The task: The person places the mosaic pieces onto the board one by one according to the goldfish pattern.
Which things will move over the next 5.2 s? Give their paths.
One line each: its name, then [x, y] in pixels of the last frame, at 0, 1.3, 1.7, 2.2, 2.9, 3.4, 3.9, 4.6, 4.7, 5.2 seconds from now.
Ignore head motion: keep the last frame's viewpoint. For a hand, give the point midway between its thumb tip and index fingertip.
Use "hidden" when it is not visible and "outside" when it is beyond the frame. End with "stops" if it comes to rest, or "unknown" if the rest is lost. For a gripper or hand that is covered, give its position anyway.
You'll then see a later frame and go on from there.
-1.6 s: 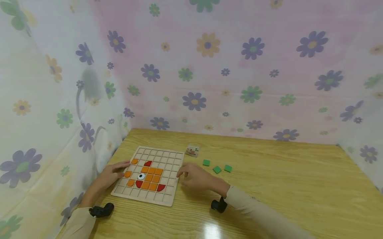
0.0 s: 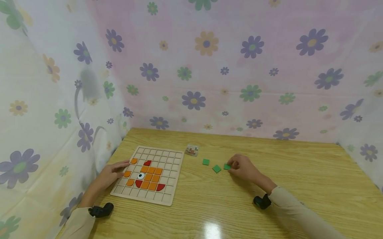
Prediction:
green square tile: [227, 167] [217, 163] [204, 162] [190, 160] [174, 160] [168, 159] stops
right hand: [232, 169] [221, 165] [207, 163] [193, 161] [176, 161] [172, 161] [171, 162] [180, 161] [183, 161] [203, 164]

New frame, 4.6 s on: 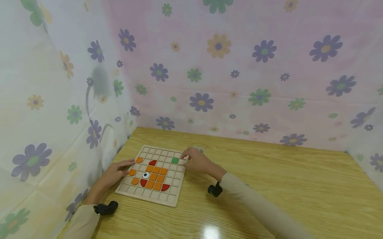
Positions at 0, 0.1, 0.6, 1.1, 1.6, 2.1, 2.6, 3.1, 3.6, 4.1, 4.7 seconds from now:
green square tile: [222, 172] [222, 172] [222, 172] [222, 172] [221, 172] [220, 174] [214, 175] [200, 172] [184, 170] [175, 167] [172, 167]
right hand: [186, 162] [189, 163] [209, 166] [226, 174] [223, 175] [223, 177] [218, 176] [203, 174] [187, 171] [178, 169] [176, 168]

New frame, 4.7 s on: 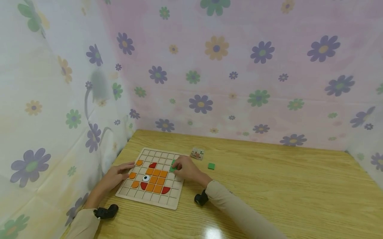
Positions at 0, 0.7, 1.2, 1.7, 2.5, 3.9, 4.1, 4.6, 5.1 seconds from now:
green square tile: [211, 166] [211, 166] [211, 166] [211, 166] [211, 166] [211, 167] [209, 167] [203, 165] [195, 166]
right hand: [176, 170] [176, 172] [181, 172] [197, 170] [216, 169] [214, 169] [212, 168] [206, 167] [198, 167]

